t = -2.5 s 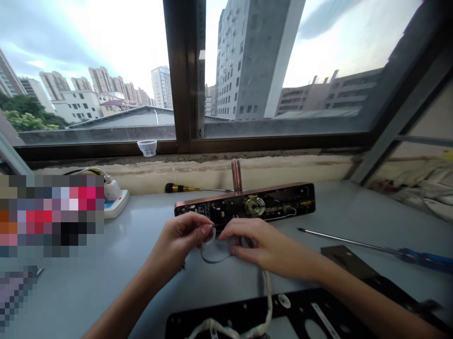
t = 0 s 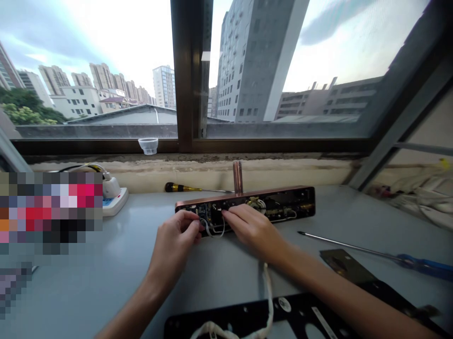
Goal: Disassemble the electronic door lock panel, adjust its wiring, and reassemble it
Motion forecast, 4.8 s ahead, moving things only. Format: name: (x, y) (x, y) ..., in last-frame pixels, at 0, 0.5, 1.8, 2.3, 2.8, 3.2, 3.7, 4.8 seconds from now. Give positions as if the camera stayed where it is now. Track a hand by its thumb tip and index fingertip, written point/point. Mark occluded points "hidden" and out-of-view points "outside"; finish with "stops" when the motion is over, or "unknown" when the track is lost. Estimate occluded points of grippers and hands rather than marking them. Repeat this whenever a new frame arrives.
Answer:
short white ribbon cable: (215, 236) (214, 239) (217, 244) (226, 247) (235, 240) (230, 249) (218, 242) (235, 226)
left hand: (200, 221)/(202, 223) (201, 223)/(203, 225) (190, 219)/(187, 203) (187, 224)/(191, 209) (188, 224)/(191, 207) (188, 224)/(191, 209) (187, 224)/(191, 211) (182, 211)/(176, 198)
right hand: (230, 218)/(223, 217) (230, 218)/(224, 220) (230, 219)/(226, 223) (233, 219)/(227, 223) (235, 218)/(229, 221) (237, 219)/(227, 222) (232, 220)/(227, 225) (230, 220)/(229, 225)

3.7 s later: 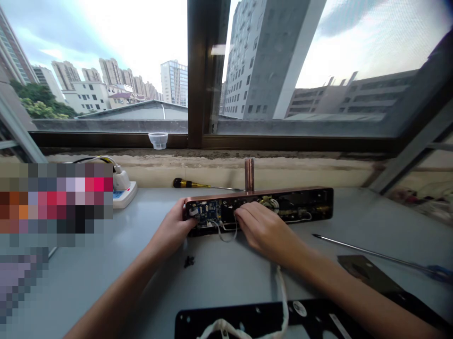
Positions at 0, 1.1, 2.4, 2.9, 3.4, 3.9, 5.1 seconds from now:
short white ribbon cable: (227, 239) (246, 224) (235, 208) (236, 211) (233, 208) (234, 205) (237, 207)
left hand: (196, 220)/(200, 207) (191, 206)/(186, 192) (222, 224)/(221, 231) (225, 224)/(225, 231) (223, 220)/(222, 229) (224, 222)/(224, 231) (223, 224)/(225, 233)
right hand: (242, 217)/(237, 222) (241, 217)/(240, 223) (240, 230)/(239, 228) (235, 226)/(237, 224) (241, 218)/(244, 226) (238, 216)/(244, 227) (237, 214)/(245, 227)

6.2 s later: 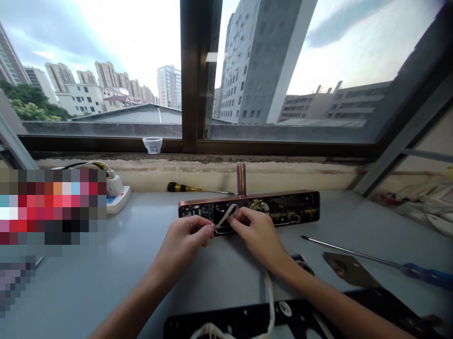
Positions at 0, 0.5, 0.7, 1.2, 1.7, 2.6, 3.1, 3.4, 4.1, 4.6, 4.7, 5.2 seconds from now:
short white ribbon cable: (229, 210) (231, 213) (232, 215) (228, 210) (222, 210) (229, 213) (229, 212) (227, 211) (228, 210) (235, 246) (234, 247) (220, 232)
left hand: (212, 227)/(215, 236) (211, 231)/(217, 237) (194, 214)/(199, 211) (191, 222)/(190, 210) (191, 222)/(190, 213) (190, 224)/(189, 214) (190, 223)/(188, 215) (190, 223)/(189, 214) (189, 222)/(188, 206) (225, 239)/(236, 233) (222, 237)/(231, 240) (219, 230)/(218, 242)
right hand: (229, 217)/(237, 230) (229, 217)/(234, 228) (229, 217)/(233, 227) (231, 217)/(236, 230) (230, 218)/(236, 232) (232, 218)/(237, 232) (231, 219)/(238, 232) (229, 217)/(237, 232) (229, 219)/(238, 231) (224, 258)/(226, 264) (223, 268)/(228, 273) (228, 232)/(225, 232)

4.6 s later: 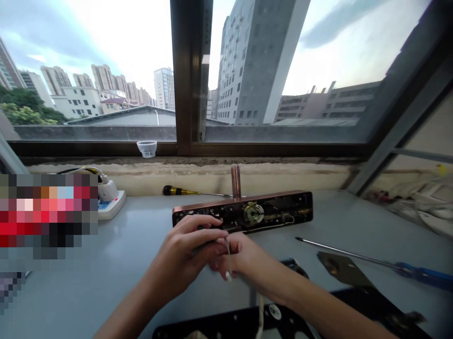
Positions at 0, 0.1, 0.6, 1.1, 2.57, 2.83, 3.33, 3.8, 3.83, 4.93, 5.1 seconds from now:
short white ribbon cable: (229, 250) (227, 252) (214, 237) (237, 247) (226, 246) (220, 244) (216, 241) (230, 241) (230, 241) (239, 247) (240, 245)
left hand: (218, 244)/(229, 238) (216, 242)/(224, 245) (213, 235)/(212, 247) (197, 221)/(199, 226) (187, 231)/(187, 210) (185, 232)/(187, 212) stops
right hand: (217, 264)/(220, 269) (217, 274)/(222, 279) (221, 237)/(219, 237) (229, 225)/(235, 240) (226, 221)/(229, 234) (224, 220)/(227, 231) (224, 221)/(227, 228) (225, 221)/(230, 232) stops

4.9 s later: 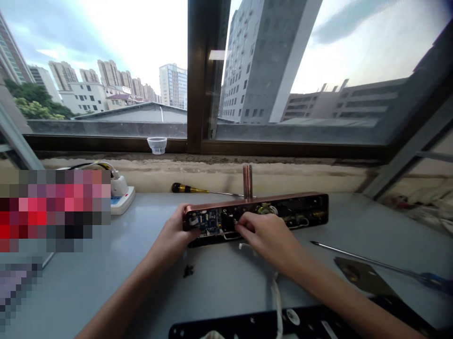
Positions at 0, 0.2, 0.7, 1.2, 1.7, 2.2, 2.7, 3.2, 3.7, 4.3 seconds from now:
short white ribbon cable: (251, 248) (252, 245) (245, 244) (241, 244) (237, 243) (232, 242) (245, 231) (241, 241) (242, 236) (223, 233)

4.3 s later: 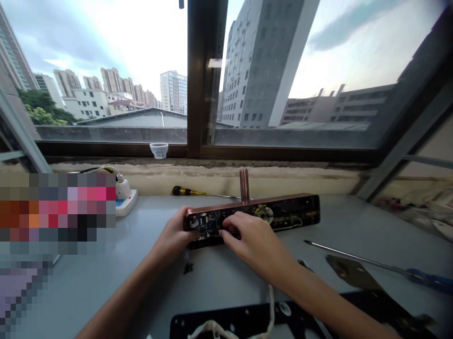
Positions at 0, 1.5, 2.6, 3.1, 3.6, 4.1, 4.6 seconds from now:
right hand: (225, 229)/(224, 233) (220, 221)/(218, 228) (215, 223)/(213, 229) (219, 224)/(214, 231) (217, 222)/(214, 231) (216, 220)/(214, 227) (217, 222)/(213, 226)

